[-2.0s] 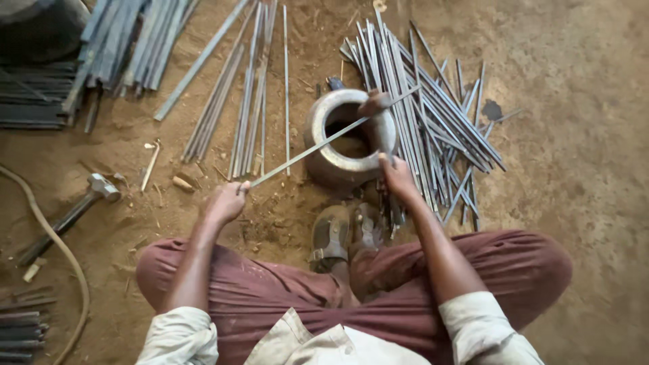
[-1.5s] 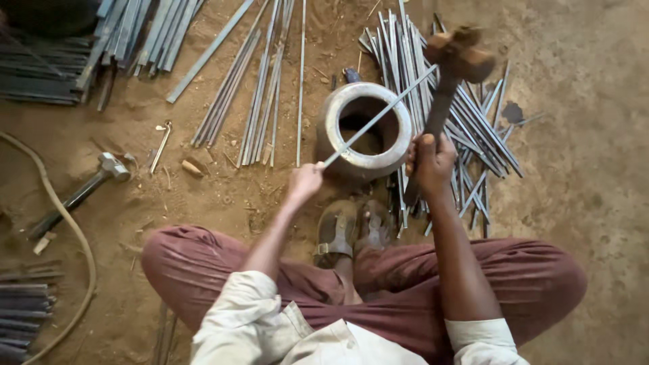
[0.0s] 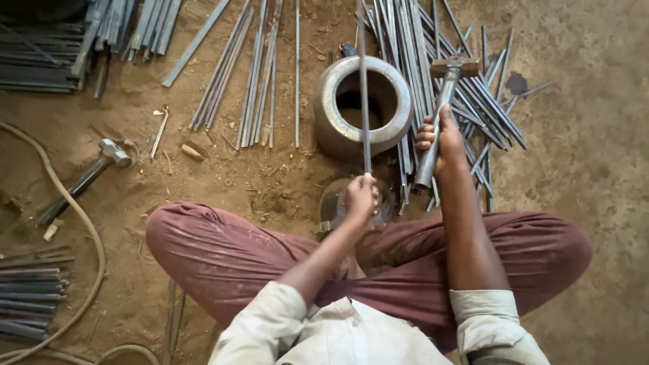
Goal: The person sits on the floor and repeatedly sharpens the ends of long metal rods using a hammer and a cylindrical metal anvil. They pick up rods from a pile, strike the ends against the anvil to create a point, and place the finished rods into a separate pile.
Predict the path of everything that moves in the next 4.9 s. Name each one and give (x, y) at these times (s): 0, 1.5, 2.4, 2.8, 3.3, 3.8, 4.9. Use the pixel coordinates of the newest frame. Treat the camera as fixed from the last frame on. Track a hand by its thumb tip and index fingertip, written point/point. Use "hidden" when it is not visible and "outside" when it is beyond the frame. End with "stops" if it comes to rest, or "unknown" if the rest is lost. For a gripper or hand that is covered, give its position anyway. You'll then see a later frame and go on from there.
hammer with rusty head and steel handle: (442, 112) (458, 92) (437, 107) (436, 105) (435, 103) (440, 85) (548, 66)
long thin metal rod: (364, 96) (341, 101) (327, 167) (290, 128) (288, 111) (300, 120) (291, 119)
left hand: (369, 173)/(375, 182) (295, 177)/(297, 173) (289, 255)/(298, 260) (203, 202)/(210, 191) (203, 163)/(201, 169) (221, 157)/(212, 162) (213, 154)/(203, 157)
right hand: (451, 104)/(431, 119) (460, 99)/(439, 114) (441, 106)/(425, 122) (439, 104)/(423, 121) (436, 105)/(422, 120) (434, 97)/(422, 112) (509, 85)/(497, 92)

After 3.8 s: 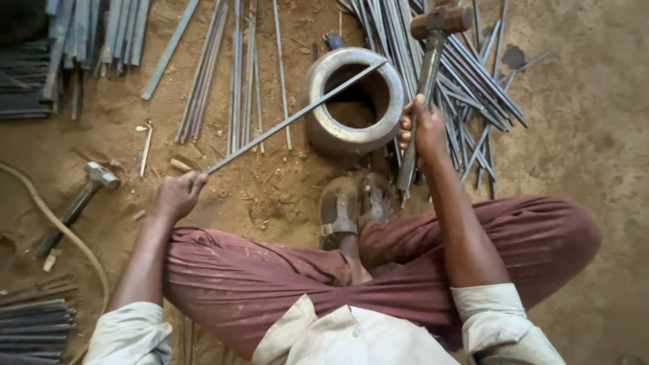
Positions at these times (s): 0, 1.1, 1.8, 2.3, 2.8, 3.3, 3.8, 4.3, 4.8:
hammer with rusty head and steel handle: (427, 81) (542, 58) (414, 112) stops
long thin metal rod: (284, 125) (275, 125) (295, 115) (300, 117) (373, 100) (383, 99) (384, 110) stops
left hand: (205, 174)/(197, 179) (196, 172)/(187, 174) (212, 171)/(205, 181) (221, 173)/(214, 184) (354, 164)/(356, 167) (380, 141)/(385, 140) (379, 134)/(393, 131) (379, 140)/(398, 134) (374, 153)/(387, 141)
right hand: (421, 95)/(410, 110) (500, 81)/(488, 87) (410, 119)/(412, 133) (406, 125)/(407, 136) (403, 121)/(402, 135) stops

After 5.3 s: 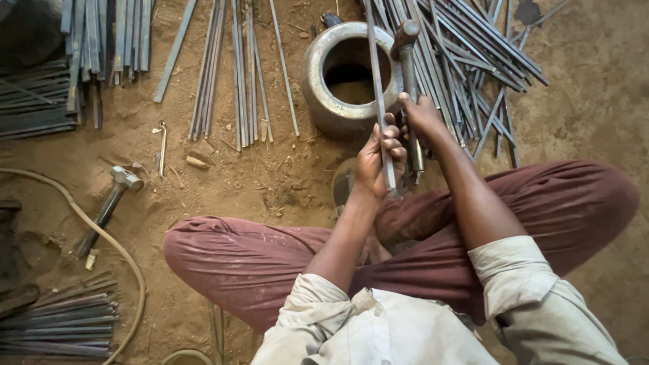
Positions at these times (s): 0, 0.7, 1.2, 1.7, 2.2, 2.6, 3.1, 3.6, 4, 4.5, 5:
hammer with rusty head and steel handle: (409, 83) (409, 83) (407, 82) (410, 104) hidden hidden hidden hidden (413, 123) (410, 118) (406, 106)
long thin metal rod: (377, 81) (383, 85) (382, 75) (372, 131) (388, 149) (393, 149) (397, 152) (393, 150) (369, 148) (364, 139) (350, 131)
left hand: (373, 126)/(387, 117) (389, 128)/(389, 132) (383, 104)/(393, 105) (366, 146)/(388, 135) (371, 133)/(399, 127) (376, 133)/(401, 131) (383, 134)/(402, 135) (376, 142)/(403, 133) (364, 149)/(384, 146) (365, 151)/(377, 150) (349, 158)/(359, 158)
right hand: (402, 94)/(402, 109) (402, 94)/(402, 108) (401, 95)/(401, 109) (402, 93)/(407, 105) (400, 92)/(405, 95) (402, 93)/(404, 97) (402, 91)/(402, 103) stops

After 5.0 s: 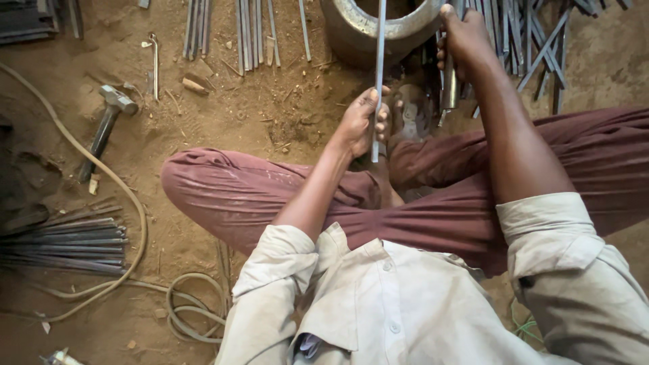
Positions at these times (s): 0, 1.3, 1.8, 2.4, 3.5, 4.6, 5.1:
hammer with rusty head and steel handle: (453, 25) outside outside outside outside outside outside
long thin metal rod: (380, 56) (362, 2) outside outside (315, 35) (346, 5) outside
left hand: (375, 90)/(386, 91) (344, 82)/(344, 91) (312, 90)/(312, 100) (268, 98)/(264, 116) (236, 112)/(229, 129) (247, 91)/(240, 111) (313, 42)/(309, 55)
right hand: (446, 7)/(448, 21) outside/(441, 4) outside outside (442, 7)/outside outside outside

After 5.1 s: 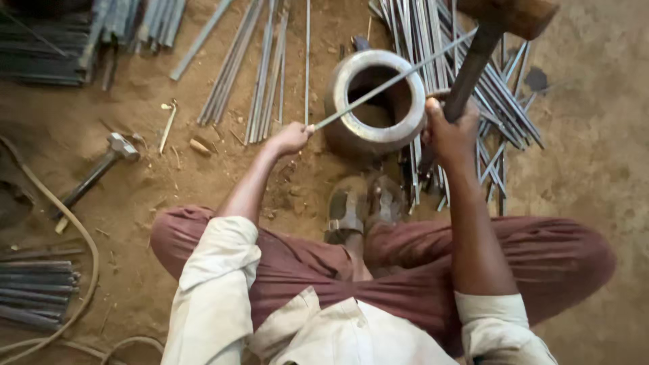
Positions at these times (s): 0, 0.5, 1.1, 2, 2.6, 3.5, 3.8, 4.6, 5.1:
hammer with rusty head and steel handle: (472, 71) (457, 76) (433, 112) (426, 120) (444, 120) (468, 99) (456, 104) (437, 111) (431, 108)
long thin metal rod: (390, 81) (394, 81) (404, 72) (404, 95) (388, 103) (399, 99) (399, 115) (403, 117) (410, 121)
left hand: (313, 132)/(307, 141) (339, 121)/(335, 125) (343, 127)/(339, 142) (393, 130)/(405, 140) (380, 174)/(386, 179) (345, 177)/(346, 182) (384, 179)/(390, 184) (399, 167)/(409, 170) (418, 150)/(423, 157)
right hand: (429, 110)/(432, 108) (426, 113)/(430, 111) (415, 136)/(422, 139) (411, 144)/(416, 150) (425, 136)/(433, 143) (443, 111)/(448, 119) (436, 116)/(441, 125) (419, 124)/(423, 132) (415, 126)/(417, 137)

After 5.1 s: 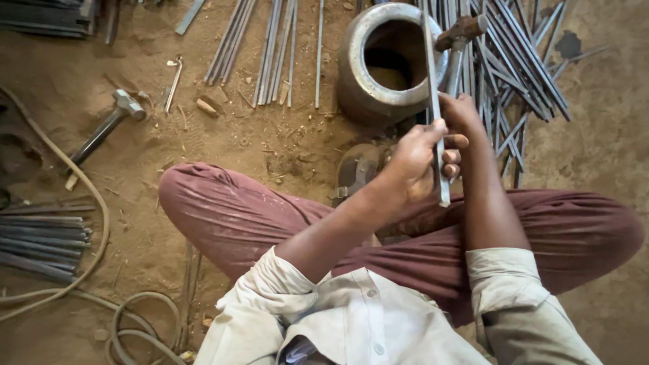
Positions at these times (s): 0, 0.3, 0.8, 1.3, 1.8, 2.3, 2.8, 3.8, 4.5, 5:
hammer with rusty head and steel handle: (453, 76) (449, 79) (446, 83) (464, 48) (490, 21) (454, 43) (500, 49) (435, 81) (445, 78) (467, 74)
long thin metal rod: (432, 86) (427, 89) (380, 73) (367, 75) (367, 73) (364, 82) (395, 71) (459, 49) stops
long thin metal rod: (319, 43) (319, 43) (319, 43) (319, 43) (319, 43) (319, 43) (319, 43) outside outside (390, 43)
left hand: (438, 118)/(444, 126) (432, 115)/(442, 121) (334, 146)/(330, 153) (296, 141)/(291, 142) (288, 146)/(285, 151) (303, 147)/(299, 148) (447, 137)/(427, 121) (315, 110)/(308, 114) (396, 103)/(390, 113) (442, 179)/(433, 180)
right hand: (434, 95)/(435, 107) (432, 96)/(433, 108) (429, 97)/(435, 102) (439, 59)/(441, 72) (450, 57)/(449, 72) (436, 83)/(442, 88) (472, 70)/(476, 79) (418, 101)/(421, 108) (427, 94)/(429, 102) (449, 81)/(452, 90)

